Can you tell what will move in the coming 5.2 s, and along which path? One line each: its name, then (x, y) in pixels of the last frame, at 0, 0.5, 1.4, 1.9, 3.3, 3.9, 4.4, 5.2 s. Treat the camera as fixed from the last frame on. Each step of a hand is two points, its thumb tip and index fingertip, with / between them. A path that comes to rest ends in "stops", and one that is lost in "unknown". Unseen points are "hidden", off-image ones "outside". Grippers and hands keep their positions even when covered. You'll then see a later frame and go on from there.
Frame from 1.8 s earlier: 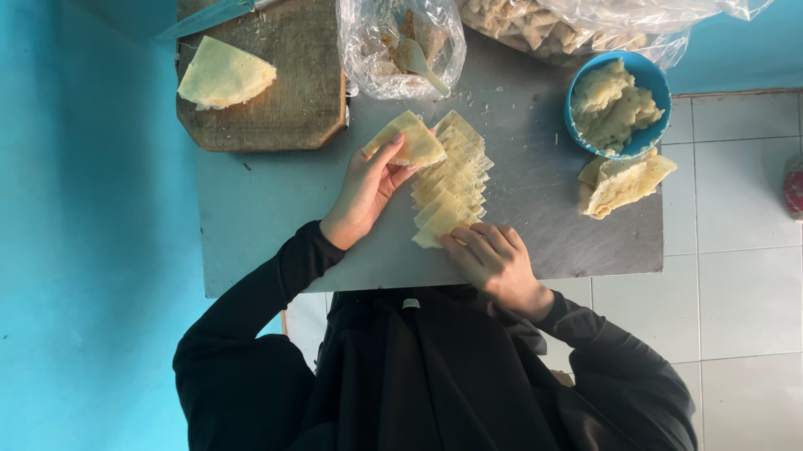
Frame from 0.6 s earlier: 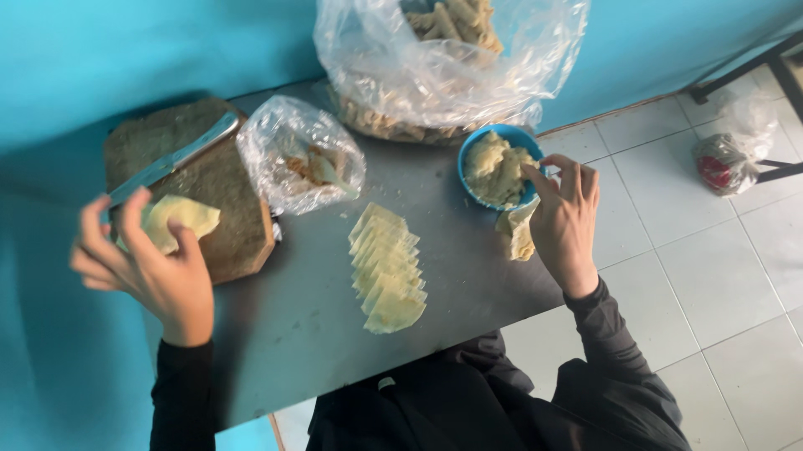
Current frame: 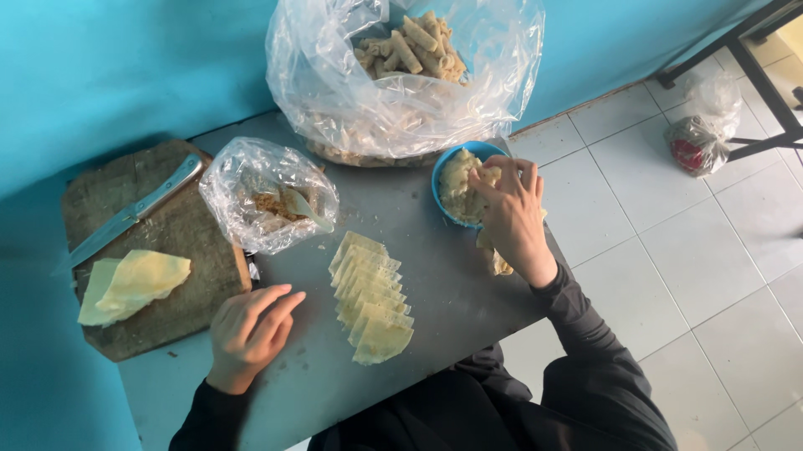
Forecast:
left hand: (280, 304)/(298, 293) (283, 307)/(300, 296) (385, 355)/(376, 331) (389, 360)/(377, 335) (380, 340)/(381, 312) (380, 337)/(381, 313) (379, 333)/(385, 308) (376, 327)/(383, 302)
right hand: (495, 210)/(468, 177) (498, 210)/(472, 188) (433, 293)/(390, 298) (429, 322)/(389, 303) (429, 310)/(390, 290) (453, 264)/(407, 271) (445, 271)/(397, 284) (442, 270)/(394, 273)

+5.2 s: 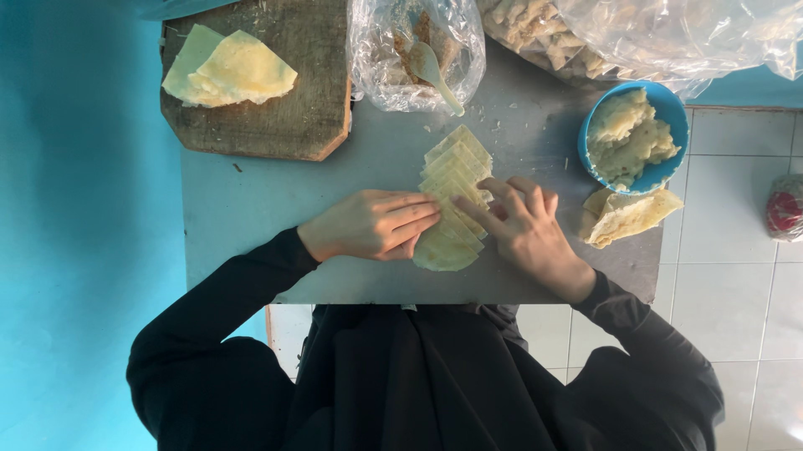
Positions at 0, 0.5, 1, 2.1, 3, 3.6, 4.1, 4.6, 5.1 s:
left hand: (413, 236)/(432, 217) (411, 234)/(431, 213) (402, 233)/(424, 217) (407, 215)/(423, 209) (398, 202)/(416, 201) (404, 205)/(432, 181) (410, 216)/(435, 195) (406, 210)/(433, 194) (404, 212)/(433, 194)
right hand: (498, 215)/(455, 195) (508, 207)/(458, 199) (552, 202)/(538, 171) (588, 159)/(584, 145) (561, 163)/(555, 149) (482, 188)/(464, 161) (482, 203)/(458, 182) (497, 206)/(465, 179) (512, 189)/(461, 169)

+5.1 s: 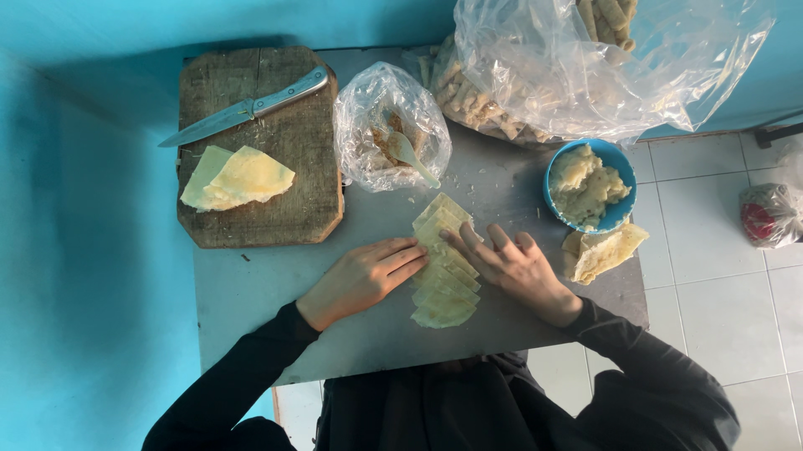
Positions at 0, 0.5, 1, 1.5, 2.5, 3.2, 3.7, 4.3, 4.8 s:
left hand: (399, 276)/(423, 257) (391, 273)/(421, 257) (383, 272)/(416, 255) (389, 268)/(419, 253) (394, 269)/(421, 250) (393, 266)/(421, 249) (400, 264)/(422, 246) (398, 262)/(422, 246) (394, 257)/(419, 243)
right hand: (494, 242)/(445, 231) (529, 233)/(538, 200) (527, 227)/(553, 208) (570, 220)/(555, 207) (488, 245)/(495, 212) (544, 224)/(536, 199) (495, 220)/(453, 212) (513, 218)/(497, 190) (572, 186)/(574, 197)

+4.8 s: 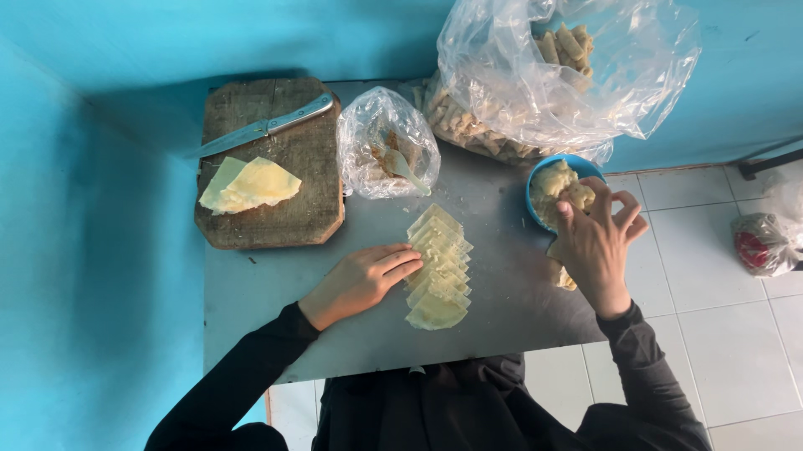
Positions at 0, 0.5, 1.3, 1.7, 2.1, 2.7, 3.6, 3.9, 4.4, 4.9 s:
left hand: (394, 274)/(417, 261) (394, 275)/(419, 260) (394, 273)/(417, 254) (394, 273)/(418, 254) (393, 274)/(418, 255) (395, 275)/(418, 256) (403, 314)/(418, 305) (402, 314)/(418, 303) (406, 315)/(419, 305) (409, 313)/(421, 304)
right hand: (559, 208)/(563, 219) (576, 211)/(562, 213) (441, 255)/(431, 219) (457, 250)/(446, 217) (445, 237)/(434, 205) (457, 236)/(442, 202) (448, 330)/(431, 292) (461, 322)/(442, 286) (453, 307)/(436, 272) (468, 300)/(450, 268)

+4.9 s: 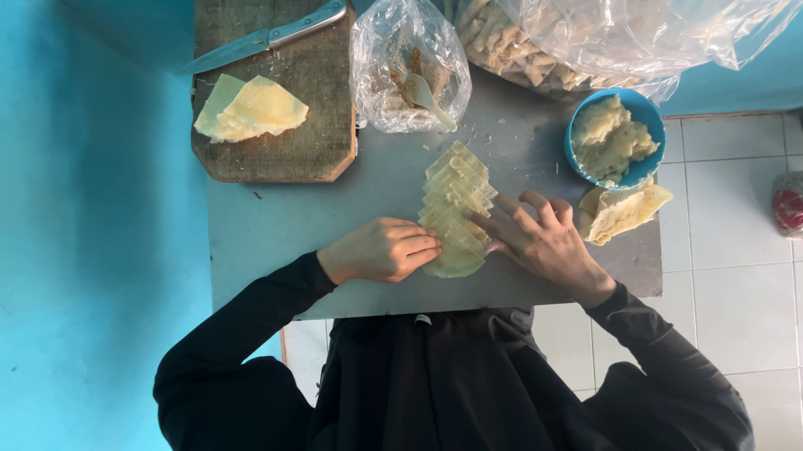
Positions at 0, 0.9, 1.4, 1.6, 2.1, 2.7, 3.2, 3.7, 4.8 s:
right hand: (484, 246)/(469, 213) (497, 236)/(480, 207) (493, 242)/(485, 215) (477, 249)/(464, 215) (546, 209)/(560, 179) (494, 242)/(485, 213) (467, 241)/(461, 203) (480, 228)/(483, 186) (462, 223)/(453, 183)

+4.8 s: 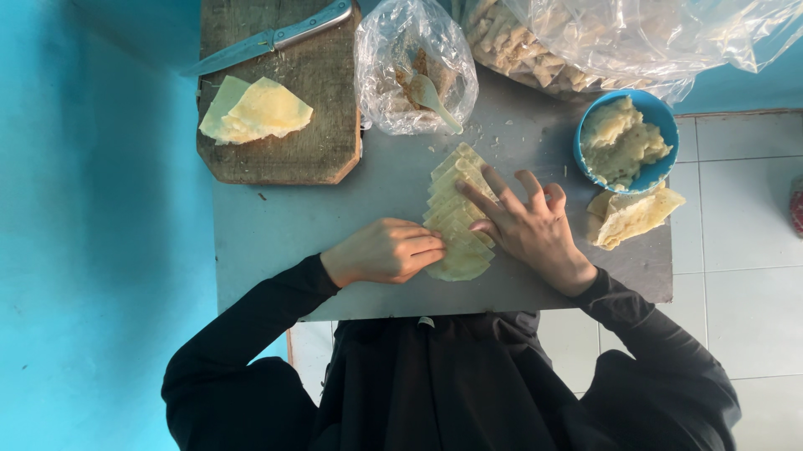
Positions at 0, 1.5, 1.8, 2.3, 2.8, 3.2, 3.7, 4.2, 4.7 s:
left hand: (425, 258)/(437, 253) (425, 257)/(438, 251) (426, 253)/(438, 249) (428, 257)/(440, 251) (427, 219)/(456, 191) (427, 216)/(452, 182) (419, 216)/(456, 182) (407, 213)/(447, 188) (405, 216)/(447, 190)
right hand: (469, 223)/(460, 183) (488, 207)/(478, 173) (477, 199)/(473, 160) (481, 194)/(466, 167) (479, 187)/(463, 161) (482, 173)/(473, 145) (493, 204)/(518, 151) (538, 223)/(597, 192) (538, 234)/(558, 207)

